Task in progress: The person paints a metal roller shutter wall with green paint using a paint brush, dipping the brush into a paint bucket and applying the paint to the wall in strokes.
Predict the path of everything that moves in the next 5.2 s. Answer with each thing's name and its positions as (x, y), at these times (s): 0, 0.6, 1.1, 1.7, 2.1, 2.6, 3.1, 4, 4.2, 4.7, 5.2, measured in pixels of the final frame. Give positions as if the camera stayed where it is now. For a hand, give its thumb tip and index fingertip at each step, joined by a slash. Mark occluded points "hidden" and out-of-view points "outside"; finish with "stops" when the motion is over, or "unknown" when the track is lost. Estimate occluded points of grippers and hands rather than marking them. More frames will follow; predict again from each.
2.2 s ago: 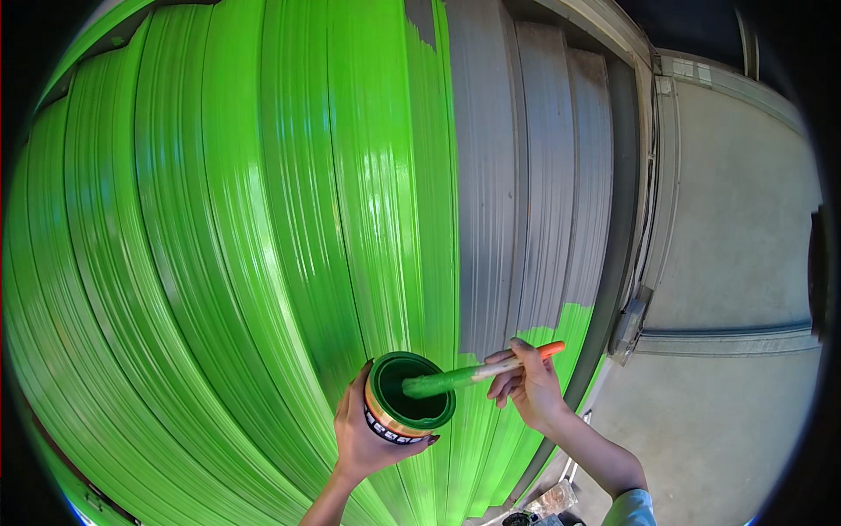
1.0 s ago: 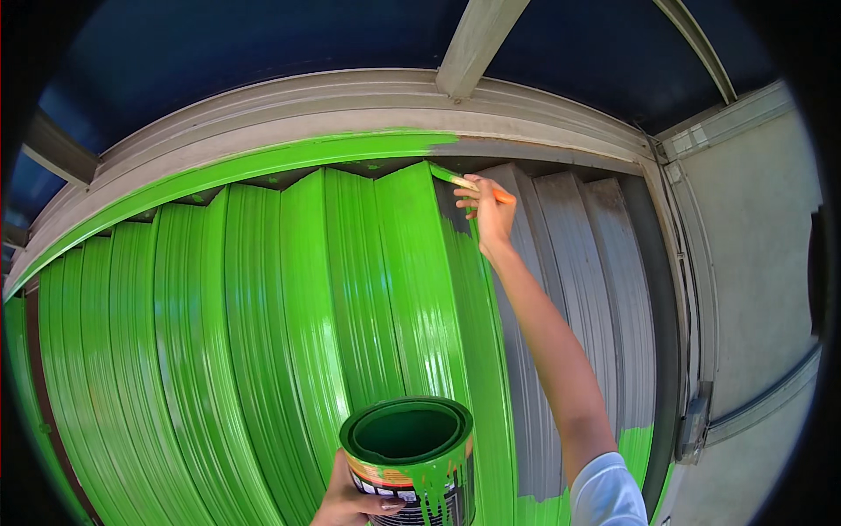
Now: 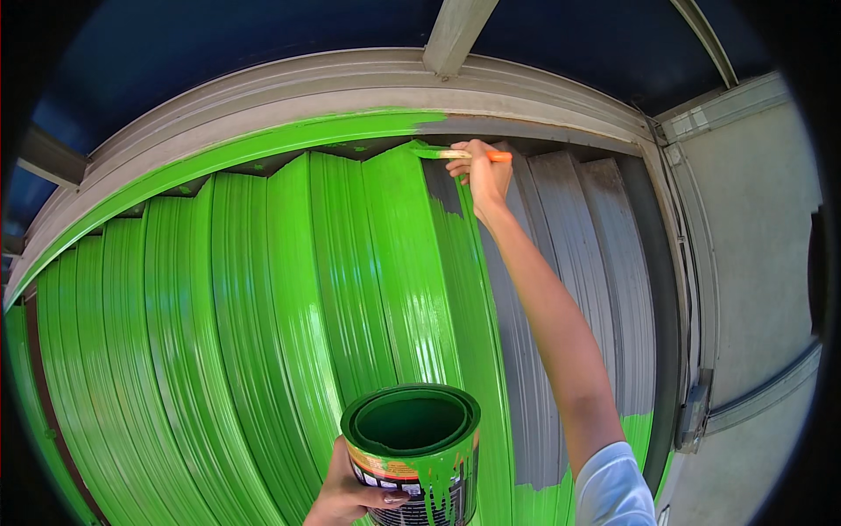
open can of green paint: (413, 458) (417, 459) (420, 462) (412, 459) (410, 458) (418, 459) (416, 462) outside outside outside (410, 505)
paint brush with orange-tipped handle: (460, 154) (467, 168) (482, 141) (459, 158) (463, 165) (476, 162) (480, 196) (472, 497) (464, 508) (473, 504) (490, 462)
left hand: (398, 502)/(383, 416) (401, 503)/(391, 419) (400, 508)/(391, 424) (393, 503)/(390, 426) (394, 500)/(391, 423) (399, 504)/(397, 424) (395, 506)/(394, 427) outside/(416, 489) outside/(422, 493) outside/(413, 490) outside/(400, 465)
right hand: (470, 139)/(455, 143) (478, 154)/(463, 160) (491, 132)/(476, 140) (468, 143)/(457, 153) (471, 145)/(459, 151) (483, 152)/(469, 161) (491, 177)/(472, 183) (435, 498)/(479, 514) (426, 513)/(467, 525) (449, 497)/(468, 514) (504, 437)/(495, 457)

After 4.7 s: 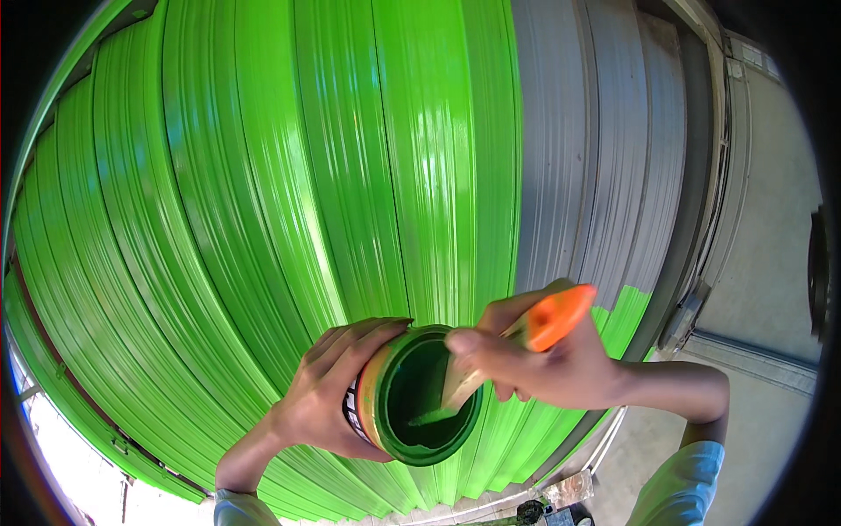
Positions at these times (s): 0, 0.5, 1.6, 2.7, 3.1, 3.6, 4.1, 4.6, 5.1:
open can of green paint: (415, 396) (396, 348) (401, 304) (399, 315) (398, 321) (397, 329) (399, 329) (391, 324) (401, 328)
paint brush with orange-tipped handle: (489, 362) (514, 298) outside (531, 3) outside (552, 1) outside (536, 11) outside
left hand: (405, 438)/(402, 327) (406, 413)/(385, 287) (405, 359)/(390, 250) (398, 362)/(395, 267) unknown
right hand: (457, 346)/(478, 376) (540, 262)/(518, 291) outside outside outside outside outside outside outside

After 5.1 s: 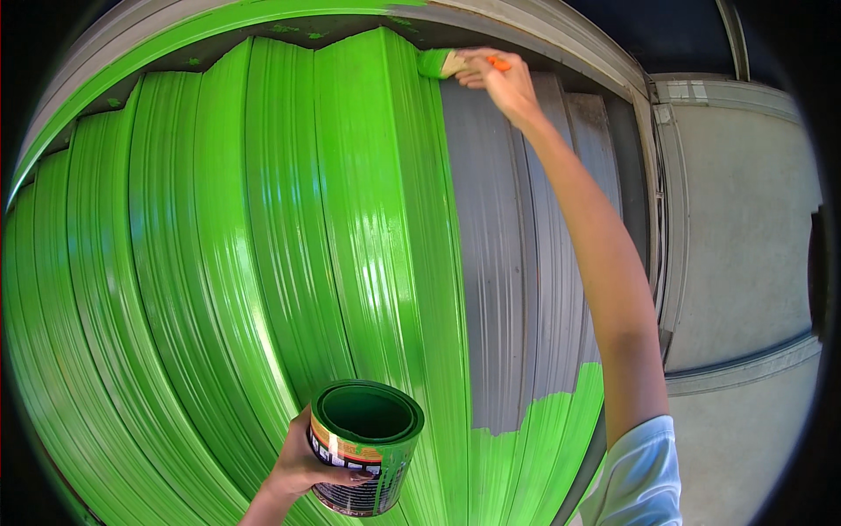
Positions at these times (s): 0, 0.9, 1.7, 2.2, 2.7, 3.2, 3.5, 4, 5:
open can of green paint: (363, 448) (381, 453) (387, 457) (393, 456) (399, 458) (401, 469) (406, 463) (416, 467) (413, 469)
paint brush with orange-tipped handle: (460, 62) (465, 60) (441, 75) (440, 63) (450, 94) (461, 86) (457, 95) (456, 131) (458, 90)
right hand: (472, 53)/(462, 56) (470, 51)/(461, 55) (436, 70)/(440, 68) (429, 61)/(437, 61) (441, 96)/(451, 96) (452, 85)/(458, 82) (447, 95)/(456, 92) (436, 104)/(461, 121) (447, 68)/(454, 76)

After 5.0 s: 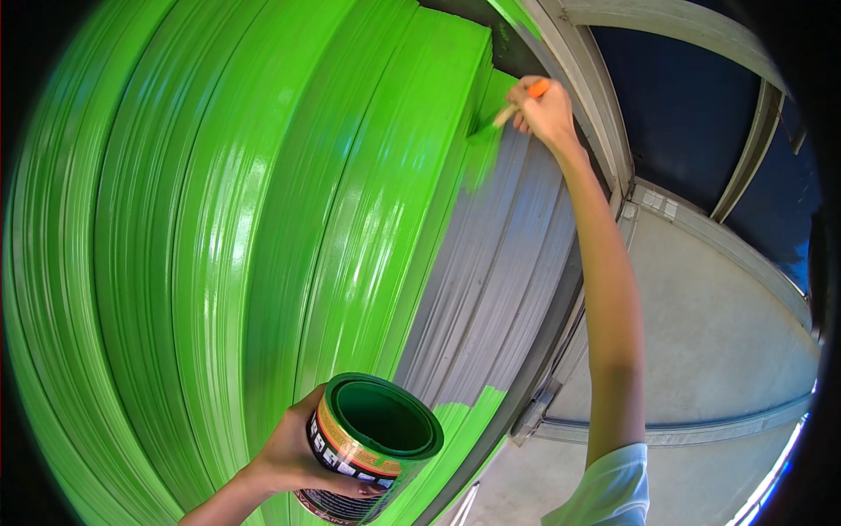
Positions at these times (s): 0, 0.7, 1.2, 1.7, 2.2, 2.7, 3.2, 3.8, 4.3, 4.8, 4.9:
open can of green paint: (369, 446) (358, 452) (376, 468) (353, 477) (376, 500) (378, 510) (364, 494) (368, 483) (367, 483) (350, 490) (350, 490)
paint brush with orange-tipped handle: (506, 114) (463, 252) (478, 229) (445, 393) (466, 483) (424, 505) (428, 496) (422, 507) (426, 512) (410, 449) (408, 433)
left hand: (372, 494)/(363, 394) (360, 500)/(352, 396) (369, 511)/(367, 418) (355, 521)/(347, 430) (363, 523)/(384, 453) outside/(396, 469) outside/(363, 456) (378, 514)/(344, 451) (387, 511)/(340, 452) (372, 517)/(321, 462) unknown
right hand: (511, 93)/(509, 101) (470, 253)/(463, 257) (478, 250)/(475, 239) (459, 396)/(451, 395) (474, 455)/(474, 478) (411, 494)/(433, 506) (435, 501)/(428, 491) (437, 525)/(430, 512) outside/(434, 520) (407, 451)/(410, 445) (402, 435)/(405, 428)

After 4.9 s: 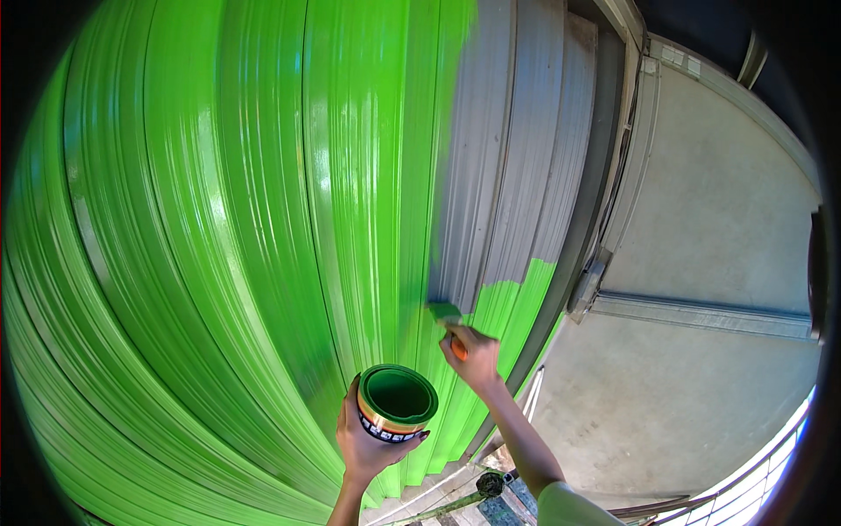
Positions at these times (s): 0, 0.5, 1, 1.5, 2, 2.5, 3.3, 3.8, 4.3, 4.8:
open can of green paint: (398, 404) (396, 408) (405, 402) (400, 405) (401, 412) (404, 410) (410, 410) (417, 414) (408, 405) (408, 401)
paint brush with orange-tipped handle: (452, 329) (440, 348) (473, 135) (445, 222) (447, 256) (471, 245) (494, 390) (457, 411) (460, 416) (468, 416)
right hand: (447, 331)/(448, 323) (437, 360)/(435, 348) (457, 158)/(465, 140) (437, 226)/(452, 228) (438, 278)/(447, 268) (462, 267)/(466, 256) (518, 378)/(509, 384) (457, 413)/(455, 411) (476, 431)/(456, 412) (477, 436)/(472, 425)

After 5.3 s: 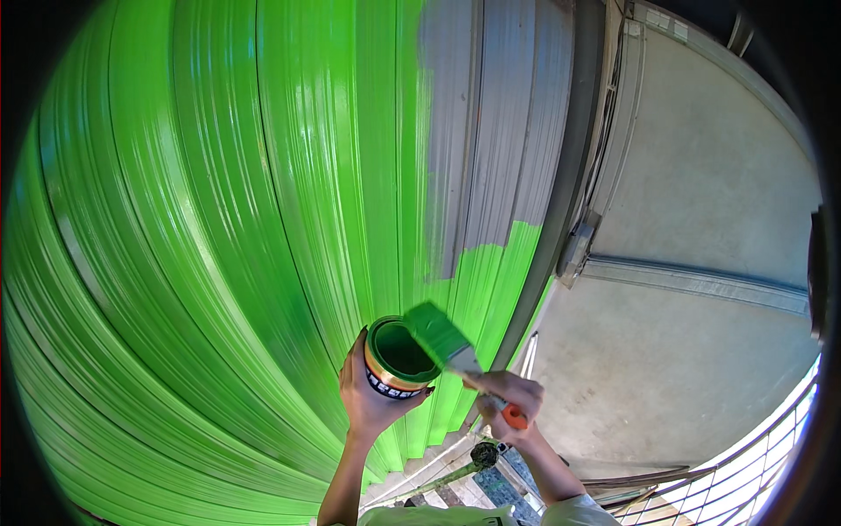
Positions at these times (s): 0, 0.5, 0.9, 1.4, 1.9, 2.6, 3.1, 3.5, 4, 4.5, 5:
open can of green paint: (401, 358) (391, 367) (394, 372) (398, 371) (394, 372) (394, 373) (397, 371) (404, 371) (414, 365) (411, 367) (408, 371)
paint brush with orange-tipped handle: (467, 367) (471, 244) (459, 320) (477, 241) (479, 249) (482, 249) (465, 214) (462, 239) (488, 106) (482, 124) (453, 309)
left hand: (425, 386)/(368, 333) (417, 394)/(362, 345) (418, 400)/(365, 350) (420, 400)/(366, 348) (417, 403)/(368, 349) (412, 405)/(369, 347) (415, 404)/(370, 345) (426, 403)/(376, 342) stops
right hand: (481, 398)/(473, 376) (468, 257)/(467, 240) (457, 330)/(454, 313) (473, 264)/(472, 246) (480, 265)/(479, 253) (480, 270)/(480, 260) (456, 218)/(464, 221) (455, 257)/(458, 245) (480, 124)/(481, 116) (480, 132)/(484, 130) (449, 306)/(453, 297)

